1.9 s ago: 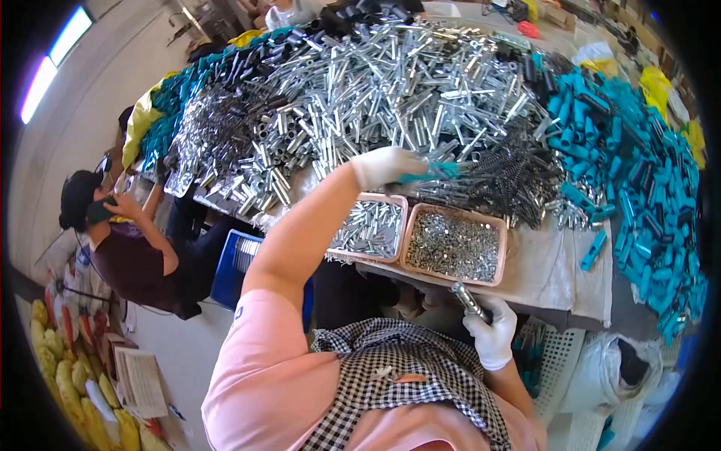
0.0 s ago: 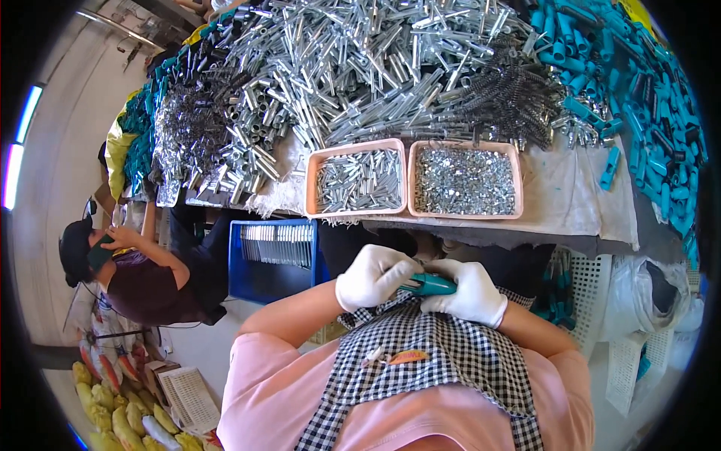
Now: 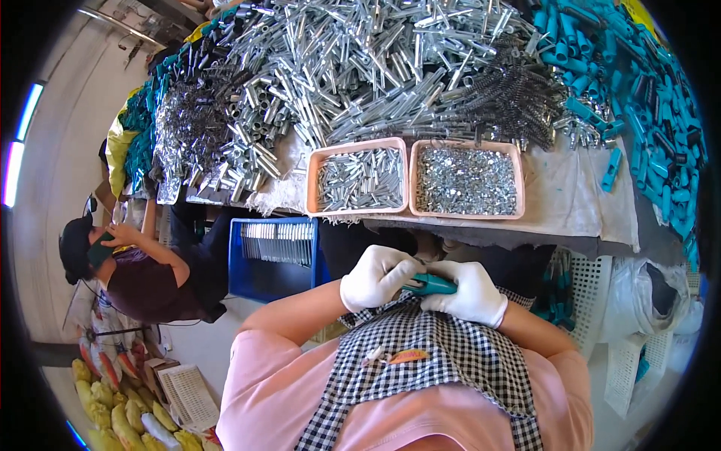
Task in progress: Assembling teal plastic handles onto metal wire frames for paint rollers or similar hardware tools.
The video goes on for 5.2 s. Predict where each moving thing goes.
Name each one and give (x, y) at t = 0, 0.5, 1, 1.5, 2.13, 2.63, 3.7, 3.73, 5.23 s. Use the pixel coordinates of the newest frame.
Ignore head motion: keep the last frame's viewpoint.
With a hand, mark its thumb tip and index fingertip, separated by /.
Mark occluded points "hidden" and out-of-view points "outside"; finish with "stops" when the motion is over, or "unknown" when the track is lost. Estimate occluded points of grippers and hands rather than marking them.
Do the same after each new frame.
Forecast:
teal slotted plastic sleeve: (430, 284) (434, 254) (434, 256) (447, 277) (452, 264) (468, 244) (477, 246) (477, 247) (483, 223)
left hand: (414, 261)/(418, 269) (369, 199)/(367, 189) (402, 222)/(396, 217) (434, 287)/(427, 276) (439, 283)/(440, 244) (437, 186)/(429, 183) (453, 233)/(455, 222) (454, 237)/(456, 225) (444, 198)/(441, 180)
right hand: (422, 307)/(427, 274) (437, 275)/(445, 260) (438, 277)/(447, 261) (436, 293)/(447, 272) (463, 288)/(470, 242) (483, 276)/(489, 244) (478, 265)/(488, 237) (477, 265)/(486, 237) (484, 263)/(491, 213)

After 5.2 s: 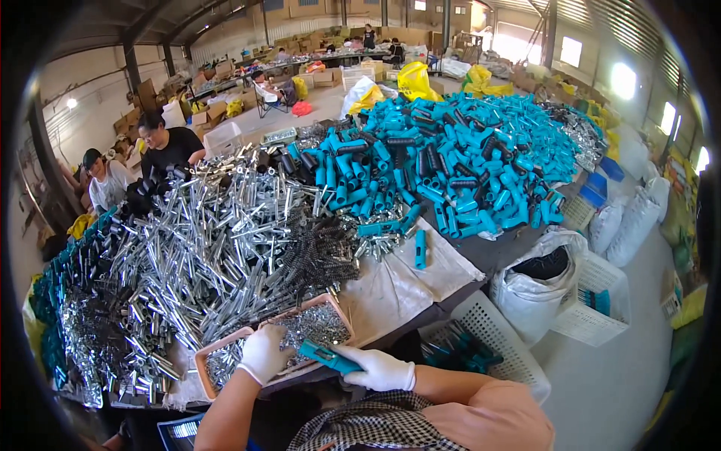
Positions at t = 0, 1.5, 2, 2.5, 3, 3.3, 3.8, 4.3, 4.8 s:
teal slotted plastic sleeve: (328, 357) (337, 375) (335, 385) (332, 374) (357, 279) (356, 280) (345, 309) (322, 390) (334, 424)
silver metal tube assembly: hidden (372, 387) (373, 361) (374, 336) (375, 314) (375, 314) (378, 339) (348, 411) (343, 438)
black cylindrical grip: hidden hidden hidden hidden (257, 164) (260, 160) (266, 254) (293, 368) (311, 393)
left hand: (295, 355)/(287, 344) (324, 375)/(323, 369) (323, 395)/(319, 375) (324, 387)/(317, 370) (278, 194)/(260, 185) (277, 173)/(256, 172) (256, 261)/(250, 241) (290, 367)/(298, 344) (335, 412)/(323, 369)
right hand: (346, 381)/(331, 347) (345, 377)/(328, 368) (348, 399)/(331, 375) (347, 387)/(323, 357) (365, 293)/(355, 284) (366, 292)/(353, 285) (370, 315)/(344, 322) (330, 389)/(311, 388) (336, 428)/(318, 427)

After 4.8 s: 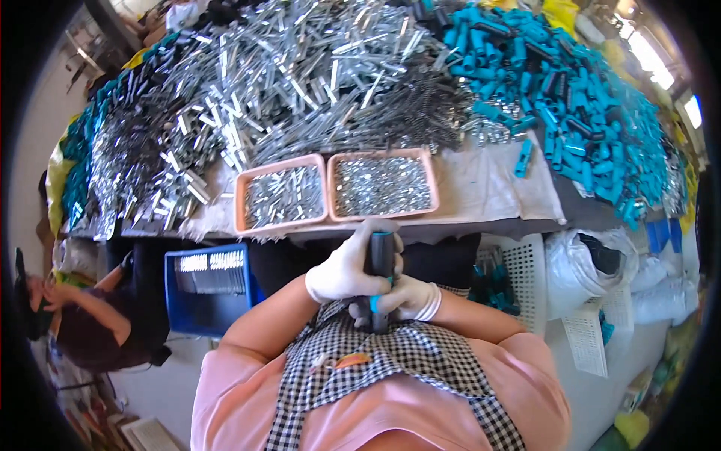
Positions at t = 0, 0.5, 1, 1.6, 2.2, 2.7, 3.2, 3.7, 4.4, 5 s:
teal slotted plastic sleeve: (375, 302) (380, 289) (380, 288) (376, 290) (375, 292) (375, 293) (376, 291) (376, 281) (380, 291) hidden
black cylindrical grip: (381, 255) (376, 246) (368, 245) (367, 244) (367, 246) (367, 246) (368, 244) (364, 236) (380, 240) (395, 230)
left hand: (386, 288)/(397, 231) (388, 268)/(387, 224) (383, 263)/(384, 220) (380, 272)/(378, 217) (376, 255)/(377, 223) (379, 275)/(379, 220) (381, 266)/(378, 223) (375, 237)/(370, 208) (396, 266)/(402, 258) (394, 253)/(383, 234)
right hand: (375, 308)/(351, 298) (399, 282)/(385, 251) (398, 262)/(385, 230) (392, 263)/(381, 231) (395, 268)/(387, 239) (393, 265)/(389, 236) (394, 263)/(387, 235) (409, 162)/(410, 140) (425, 139)/(424, 134) (419, 235)/(413, 219)

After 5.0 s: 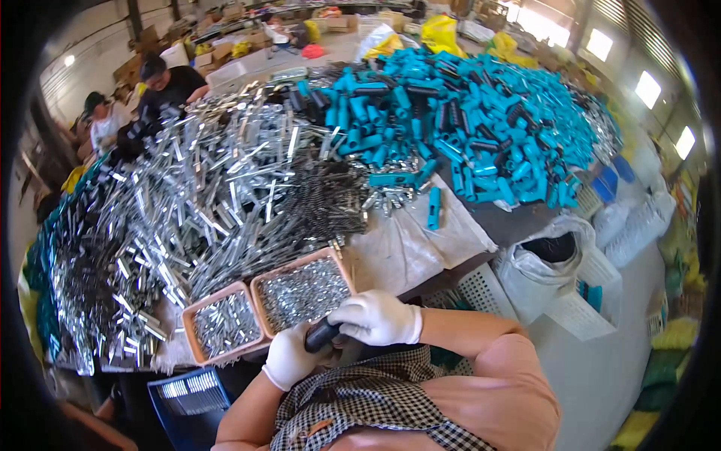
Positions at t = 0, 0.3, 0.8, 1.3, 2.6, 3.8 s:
black cylindrical grip: (321, 335) (320, 323) (315, 324) (313, 337) (318, 376) (309, 364)
teal and black pistol handle: hidden hidden (465, 181) (372, 261) (351, 363) (349, 335)
left hand: (332, 349)/(317, 335) (334, 338)/(319, 329) (333, 339)/(315, 330) (333, 357)/(320, 333) (312, 392)/(307, 377) (312, 373)/(307, 363)
right hand: (343, 332)/(332, 321) (401, 265)/(397, 233) (463, 186)/(465, 178) (382, 244)/(384, 224) (363, 365)/(339, 363) (346, 323)/(321, 308)

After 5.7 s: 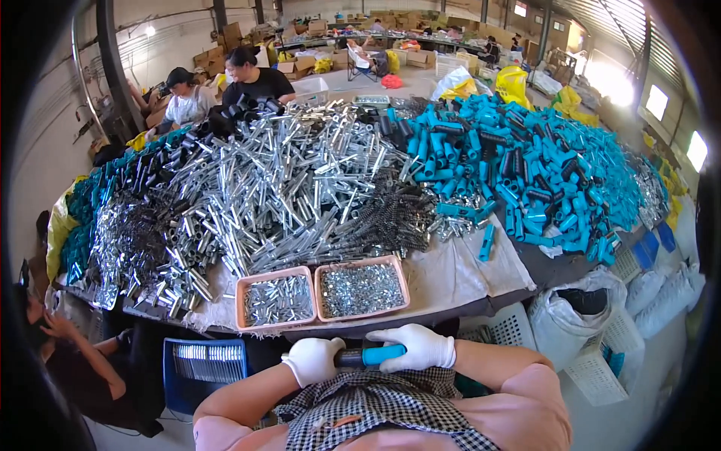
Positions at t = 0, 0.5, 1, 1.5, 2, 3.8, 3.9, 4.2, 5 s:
teal slotted plastic sleeve: hidden (307, 295) (333, 347) hidden hidden hidden hidden hidden (334, 347)
silver metal tube assembly: hidden (299, 260) (351, 338) (368, 354) (358, 357) (366, 365) (366, 364) (366, 368) (319, 347)
black cylindrical grip: (350, 357) (317, 329) hidden hidden hidden hidden hidden hidden (356, 345)
teal and black pistol handle: (386, 354) (347, 363) (320, 372) (296, 378) (274, 383) (277, 378) (277, 378) (276, 382) (390, 351)
small silver metal nozzle: hidden hidden (445, 228) (421, 276) (379, 348) (390, 360) (392, 357) (386, 364) (308, 348)
left hand: (341, 365)/(338, 353) (296, 271)/(313, 273) (351, 352)/(347, 347) (367, 367)/(363, 364) (358, 372)/(344, 363) (362, 379)/(350, 366) (362, 379)/(349, 366) (364, 380)/(349, 371) (340, 342)/(357, 341)
right hand: (383, 371)/(371, 336) (366, 369)/(349, 335) (439, 235)/(447, 229) (397, 355)/(384, 351) (380, 363)/(371, 333) (384, 365)/(388, 358) (383, 369)/(384, 351) (385, 374)/(385, 361) (387, 360)/(379, 355)

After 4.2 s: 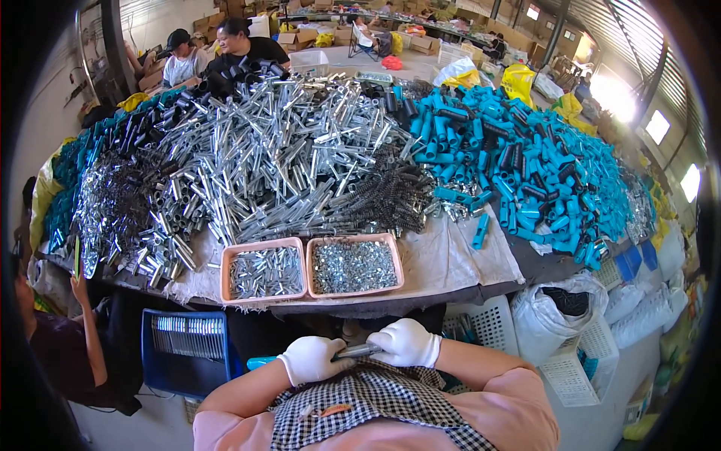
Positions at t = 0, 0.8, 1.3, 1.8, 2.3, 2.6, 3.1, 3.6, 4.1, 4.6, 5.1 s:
teal slotted plastic sleeve: hidden (319, 327) hidden hidden hidden hidden (394, 363) hidden hidden hidden hidden
silver metal tube assembly: (354, 351) (304, 327) hidden hidden hidden hidden (374, 348) hidden hidden hidden hidden
black cylindrical grip: hidden (342, 327) hidden hidden hidden hidden (418, 374) hidden hidden hidden hidden
teal and black pistol handle: (260, 363) (379, 335) (384, 342) hidden hidden hidden (449, 385) (444, 364) hidden hidden hidden
small silver metal nozzle: (375, 348) (293, 328) hidden hidden hidden hidden (359, 338) hidden hidden hidden hidden
left hand: (352, 364)/(336, 353) (325, 323)/(342, 322) (375, 320)/(386, 320) (334, 336)/(343, 338) (343, 345)/(344, 347) (349, 355)/(354, 346) (359, 327)/(374, 330) (358, 287)/(362, 271) (375, 289)/(371, 275) (357, 293)/(352, 282) (257, 251)/(250, 246)
right hand: (373, 358)/(374, 345) (376, 343)/(367, 339) (372, 330)/(373, 333) (311, 323)/(312, 327) (289, 345)/(289, 350) (328, 339)/(326, 345) (423, 390)/(391, 364) (446, 373)/(451, 375) (443, 335)/(446, 333) (362, 244)/(361, 228) (342, 207)/(341, 199)

